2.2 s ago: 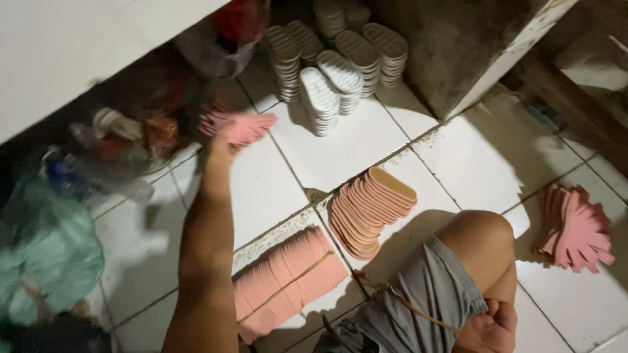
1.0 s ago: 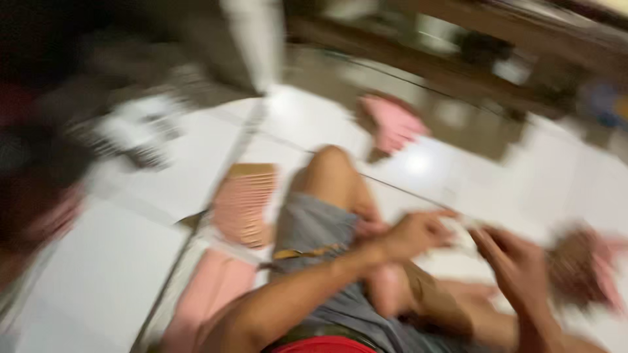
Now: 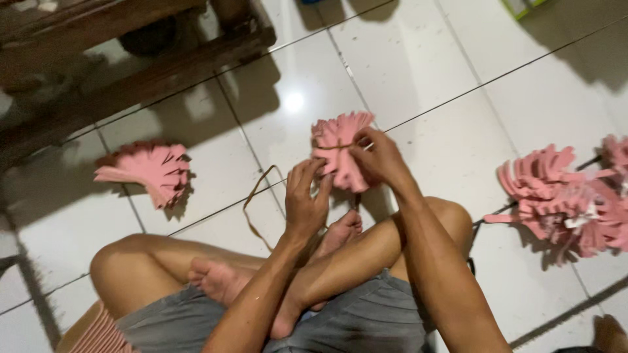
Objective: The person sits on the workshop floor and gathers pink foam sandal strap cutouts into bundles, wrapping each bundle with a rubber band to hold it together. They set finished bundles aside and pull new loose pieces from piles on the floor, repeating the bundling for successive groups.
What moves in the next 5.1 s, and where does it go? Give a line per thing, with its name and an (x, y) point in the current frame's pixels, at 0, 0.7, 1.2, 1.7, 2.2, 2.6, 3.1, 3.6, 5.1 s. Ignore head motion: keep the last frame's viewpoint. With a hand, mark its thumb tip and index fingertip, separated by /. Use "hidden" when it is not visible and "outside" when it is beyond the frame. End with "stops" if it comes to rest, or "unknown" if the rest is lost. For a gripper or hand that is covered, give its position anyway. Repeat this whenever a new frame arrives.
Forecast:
stack of pink strap cutouts: (341, 149) (303, 165) (304, 162) (307, 164) (308, 165) (303, 164) (341, 163) (319, 171) (297, 204)
brown tie strip: (336, 147) (297, 164) (298, 167) (304, 169) (348, 157) (355, 151) stops
left hand: (327, 180)/(322, 163) (288, 165)/(287, 168) (284, 161)/(284, 165) (300, 172)/(299, 165) (246, 171)/(248, 172) (294, 182)/(268, 156) (248, 187)/(245, 180) (304, 184)/(285, 160) (286, 211)/(269, 180)
right hand: (350, 151)/(357, 144) (298, 171)/(308, 171) (304, 175)/(310, 179) (309, 170)/(315, 167) (364, 146)/(371, 141) (342, 147)/(329, 162) (350, 150)/(345, 150) (318, 168)/(325, 163) (294, 220)/(293, 187)

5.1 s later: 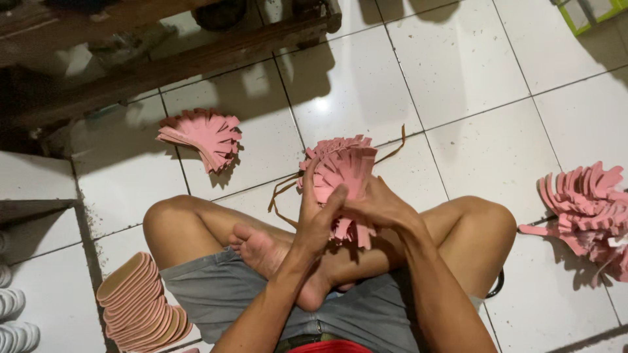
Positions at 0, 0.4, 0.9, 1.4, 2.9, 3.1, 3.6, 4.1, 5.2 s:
stack of pink strap cutouts: (343, 186) (332, 194) (306, 211) (302, 206) (302, 208) (298, 209) (309, 214) (287, 216) (292, 210)
left hand: (335, 190)/(318, 161) (344, 210)/(328, 171) (319, 217)/(335, 189) (319, 214)/(332, 203) (317, 211)/(323, 198) (313, 217)/(330, 204) (324, 213)/(334, 199) (287, 217)/(322, 191) (307, 217)/(325, 210)
right hand: (340, 200)/(339, 171) (326, 217)/(332, 156) (327, 229)/(328, 192) (345, 208)/(349, 185) (340, 213)/(343, 199) (338, 218)/(340, 208) (339, 225)/(338, 209) (382, 213)/(385, 198) (331, 220)/(329, 193)

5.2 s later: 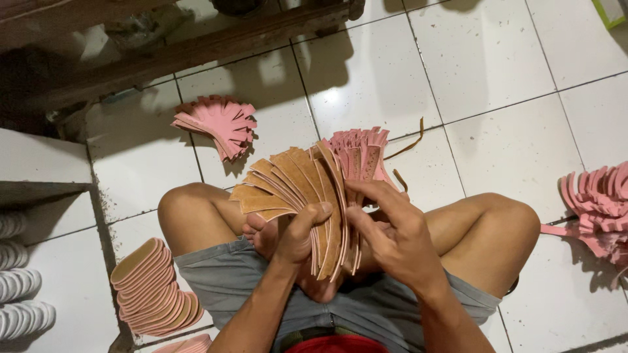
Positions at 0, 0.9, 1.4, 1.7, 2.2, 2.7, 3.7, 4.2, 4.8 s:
stack of pink strap cutouts: (309, 201) (315, 200) (317, 197) (319, 198) (322, 199) (318, 200) (328, 189) (331, 196) (331, 196)
left hand: (323, 209)/(341, 202) (327, 199)/(350, 192) (322, 188)/(350, 190) (323, 187)/(352, 190) (329, 195)/(346, 191) (318, 189)/(341, 189) (339, 191)/(356, 195) (322, 184)/(355, 192) (308, 178)/(346, 165)
right hand: (352, 212)/(350, 184) (343, 220)/(348, 193) (342, 216)/(344, 191) (347, 208)/(346, 192) (346, 210)/(348, 197) (357, 203)/(364, 171) (350, 201)/(350, 190) (339, 215)/(338, 206) (351, 204)/(341, 194)

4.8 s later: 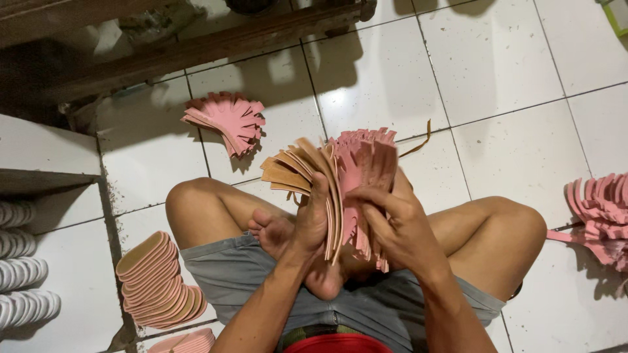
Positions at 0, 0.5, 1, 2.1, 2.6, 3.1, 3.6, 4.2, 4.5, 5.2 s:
stack of pink strap cutouts: (339, 194) (342, 195) (342, 192) (345, 186) (344, 187) (351, 181) (347, 178) (413, 89) (390, 63) (381, 62)
left hand: (318, 175)/(355, 164) (325, 180)/(356, 194) (310, 171)/(343, 159) (317, 178)/(353, 179) (314, 178)/(345, 170) (301, 184)/(326, 155) (314, 173)/(347, 150) (317, 157)/(300, 133) (333, 182)/(325, 164) (363, 197)/(364, 167)
right hand: (360, 202)/(351, 192) (344, 218)/(347, 196) (360, 199)/(359, 166) (335, 216)/(347, 190) (343, 213)/(348, 195) (356, 194)/(361, 177) (329, 214)/(343, 183) (422, 95)/(436, 76) (389, 63)/(414, 53) (369, 167)/(393, 159)

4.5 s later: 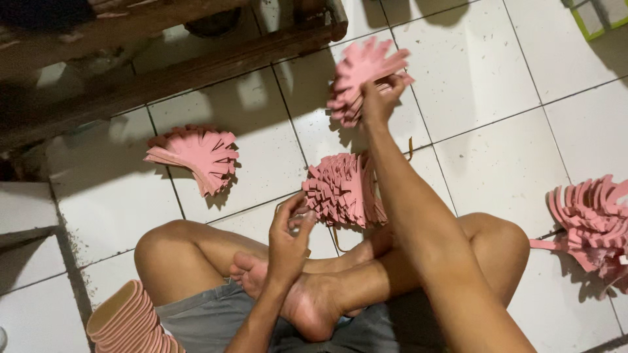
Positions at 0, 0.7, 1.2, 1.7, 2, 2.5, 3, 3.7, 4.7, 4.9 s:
stack of pink strap cutouts: (343, 191) (343, 191) (343, 191) (343, 191) (343, 191) (343, 191) (337, 207) (286, 276) (240, 253) (258, 244)
brown tie strip: (268, 241) (268, 241) (268, 241) (268, 241) (268, 241) (268, 241) hidden hidden (303, 253) (446, 215)
brown tie strip: (410, 149) (410, 149) (410, 149) (410, 149) (410, 149) (410, 149) (410, 149) (410, 149) (321, 237) (485, 171)
single pink strap cutout: hidden (350, 175) (368, 121) (369, 125) (335, 124) (346, 88) hidden hidden hidden hidden
single pink strap cutout: hidden hidden (364, 123) (307, 130) (327, 135) (343, 92) hidden hidden hidden hidden
left hand: (314, 212)/(304, 192) (347, 221)/(346, 190) (342, 208)/(324, 183) (301, 138)/(308, 138) (311, 143)/(319, 138) (327, 189)/(303, 164) (337, 191)/(313, 173) (302, 206)/(295, 179) (239, 228)/(239, 226) (237, 227)/(238, 215)
right hand: (363, 78)/(388, 65) (351, 187)/(375, 177) (377, 128)/(380, 139) (376, 124)/(371, 133) (340, 132)/(338, 139) (384, 141)/(392, 131) (341, 196)/(347, 186) (329, 195)/(330, 168) (338, 245)/(329, 242) (543, 171)/(531, 165)

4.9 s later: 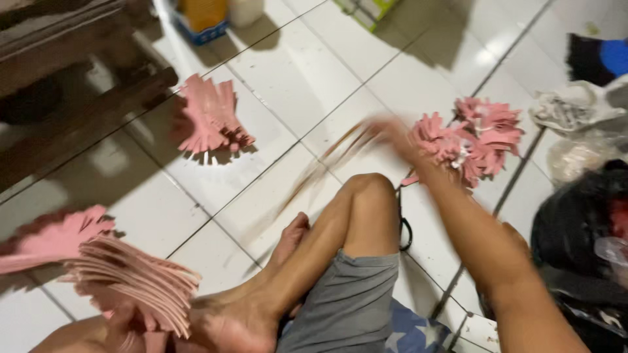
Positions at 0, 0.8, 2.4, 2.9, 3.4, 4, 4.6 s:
stack of pink strap cutouts: (135, 284) outside outside hidden hidden hidden hidden
left hand: (135, 295)/(133, 283) outside outside (207, 269)/(200, 253) (278, 238)/(281, 235) (258, 230)/(261, 229) (261, 232)/(263, 231)
right hand: (368, 130)/(360, 129) outside (178, 243)/(165, 229) (294, 227)/(288, 209) (421, 164)/(436, 153) (462, 160)/(464, 165) (441, 159)/(444, 167)

